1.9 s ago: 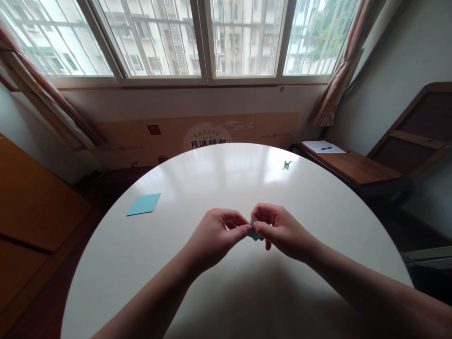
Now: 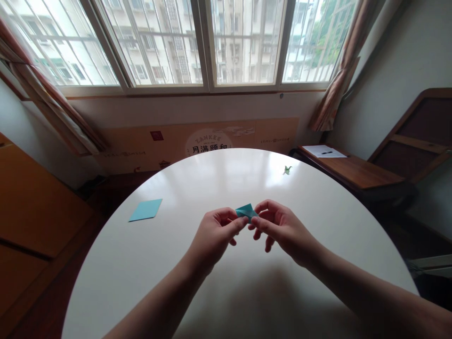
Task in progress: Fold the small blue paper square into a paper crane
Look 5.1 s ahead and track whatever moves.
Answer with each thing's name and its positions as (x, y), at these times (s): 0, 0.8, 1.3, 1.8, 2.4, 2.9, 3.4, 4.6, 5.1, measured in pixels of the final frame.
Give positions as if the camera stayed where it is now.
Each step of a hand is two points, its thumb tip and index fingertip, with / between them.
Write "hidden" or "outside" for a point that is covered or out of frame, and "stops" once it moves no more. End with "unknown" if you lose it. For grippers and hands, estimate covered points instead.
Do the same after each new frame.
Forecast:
folded blue origami paper: (246, 213) (250, 226) (254, 222) (251, 223) (252, 227) (253, 229) (253, 228) (247, 212) (251, 217)
left hand: (251, 220)/(246, 228) (249, 230)/(246, 236) (239, 214)/(239, 226) (244, 225)/(245, 232) (246, 233)/(249, 237) (237, 236)/(238, 243) (250, 231)/(250, 239) (245, 216)/(240, 225) (250, 219)/(246, 229)
right hand: (251, 221)/(253, 218) (250, 230)/(253, 233) (250, 229)/(251, 232) (247, 227)/(247, 229) (250, 232)/(252, 239) (252, 234)/(255, 242) (249, 232)/(251, 240) (254, 214)/(254, 210) (258, 211)/(260, 220)

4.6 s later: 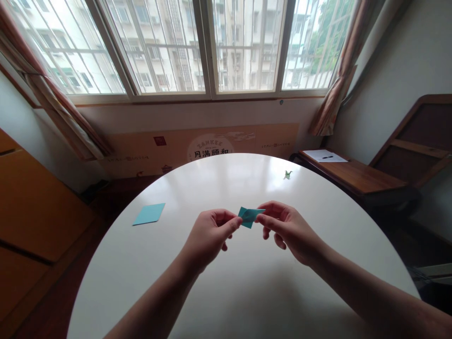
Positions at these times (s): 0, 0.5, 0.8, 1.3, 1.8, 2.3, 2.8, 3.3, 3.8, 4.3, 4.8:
folded blue origami paper: (249, 217) (253, 222) (251, 219) (251, 214) (258, 229) (247, 229) (252, 227) (251, 234) (251, 236) (252, 237) (252, 231)
left hand: (246, 220)/(242, 229) (252, 223)/(247, 233) (251, 221)/(245, 232) (249, 219)/(245, 225) (255, 233)/(251, 239) (254, 224)/(254, 230) (253, 223)/(251, 229) (253, 226)/(251, 223) (253, 225)/(248, 222) (250, 227)/(250, 223) (251, 227)/(248, 220)
right hand: (255, 219)/(255, 215) (259, 215)/(261, 224) (259, 211)/(259, 217) (266, 200)/(257, 205) (254, 234)/(252, 226) (250, 234)/(251, 232) (251, 224)/(255, 223) (255, 234)/(257, 230) (256, 234)/(254, 231) (256, 237)/(254, 235) (253, 232)/(254, 226)

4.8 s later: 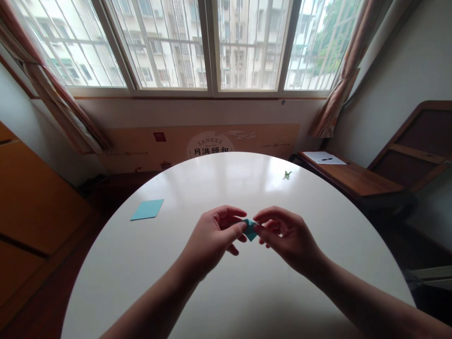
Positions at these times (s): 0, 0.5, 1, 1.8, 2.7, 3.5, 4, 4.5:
folded blue origami paper: (251, 230) (245, 269) (243, 267) (254, 300) (252, 295) (252, 293) (252, 295) (252, 292)
left hand: (250, 225)/(247, 219) (247, 262)/(251, 246) (230, 230)/(234, 224) outside/(268, 324) outside/(260, 313) (245, 336)/(261, 315) (248, 333)/(261, 326) (246, 328)/(262, 313)
right hand: (253, 231)/(254, 225) (261, 266)/(248, 263) (254, 269)/(250, 273) (265, 304)/(263, 303) (261, 292)/(266, 300) stops

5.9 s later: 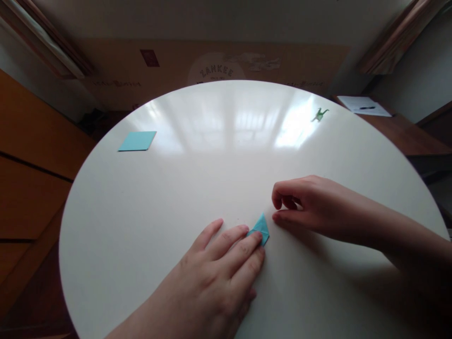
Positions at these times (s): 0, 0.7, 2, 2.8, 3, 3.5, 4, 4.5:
folded blue origami paper: (261, 232) (253, 240) (260, 241) (262, 243) stops
left hand: (253, 283)/(270, 253) (309, 328)/(280, 261) (270, 299)/(271, 257) (268, 296)/(272, 256) (268, 294)/(273, 256) (268, 292)/(274, 255) (268, 295)/(275, 258) (276, 296)/(270, 252)
right hand: (277, 215)/(281, 215) (274, 237)/(278, 248) (273, 234)/(273, 245) (281, 238)/(279, 249) (274, 233)/(279, 243) (275, 235)/(280, 244) (289, 242)/(295, 255) (288, 219)/(281, 221)

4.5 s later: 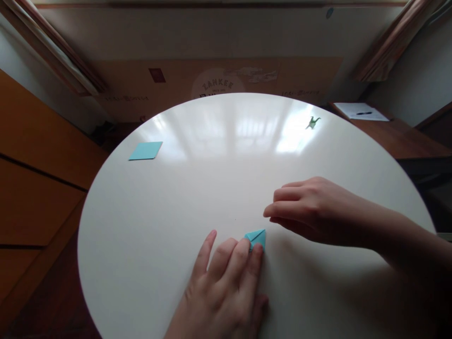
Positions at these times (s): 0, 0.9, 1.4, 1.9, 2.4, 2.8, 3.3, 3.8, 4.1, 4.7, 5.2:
folded blue origami paper: (256, 240) (253, 249) (263, 252) (266, 252) (268, 257) (262, 252) (261, 257) (253, 263) (252, 256) (253, 252) (251, 251)
left hand: (265, 286)/(261, 248) (266, 306)/(262, 258) outside/(283, 282) outside/(291, 276) (241, 270)/(248, 251) (244, 271)/(255, 240) outside/(268, 338) (229, 300)/(259, 266) (232, 294)/(261, 265) stops
right hand: (276, 217)/(272, 220) (269, 260)/(263, 244) (263, 223)/(259, 225) (282, 247)/(270, 243) (279, 279)/(288, 271) (277, 261)/(276, 264) (271, 284)/(280, 275) (268, 275)/(260, 269) (268, 266)/(264, 265) (266, 256)/(272, 260) (261, 250)/(273, 257)

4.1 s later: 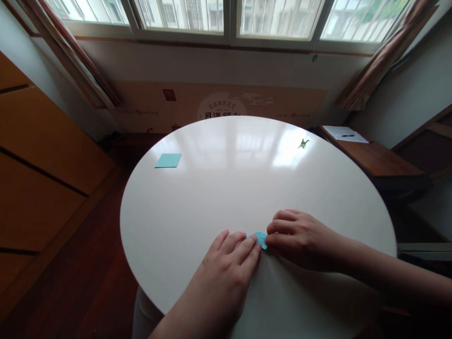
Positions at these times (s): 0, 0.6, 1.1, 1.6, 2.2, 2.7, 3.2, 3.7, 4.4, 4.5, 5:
left hand: (246, 267)/(267, 247) (245, 267)/(265, 246) (247, 266)/(265, 246) (255, 266)/(266, 245) (254, 265)/(265, 243) (249, 263)/(265, 245) (245, 262)/(266, 245) (254, 267)/(265, 246) (273, 279)/(268, 246) (270, 278)/(268, 246) (267, 271)/(263, 247)
right hand: (272, 245)/(268, 247) (270, 241)/(274, 244) (266, 238)/(275, 243) (267, 237)/(277, 242) (266, 238)/(273, 241) (278, 241)/(269, 245) (278, 239)/(266, 241) (269, 237)/(268, 237) (267, 236)/(263, 237) (266, 238)/(262, 237) (272, 236)/(262, 239)

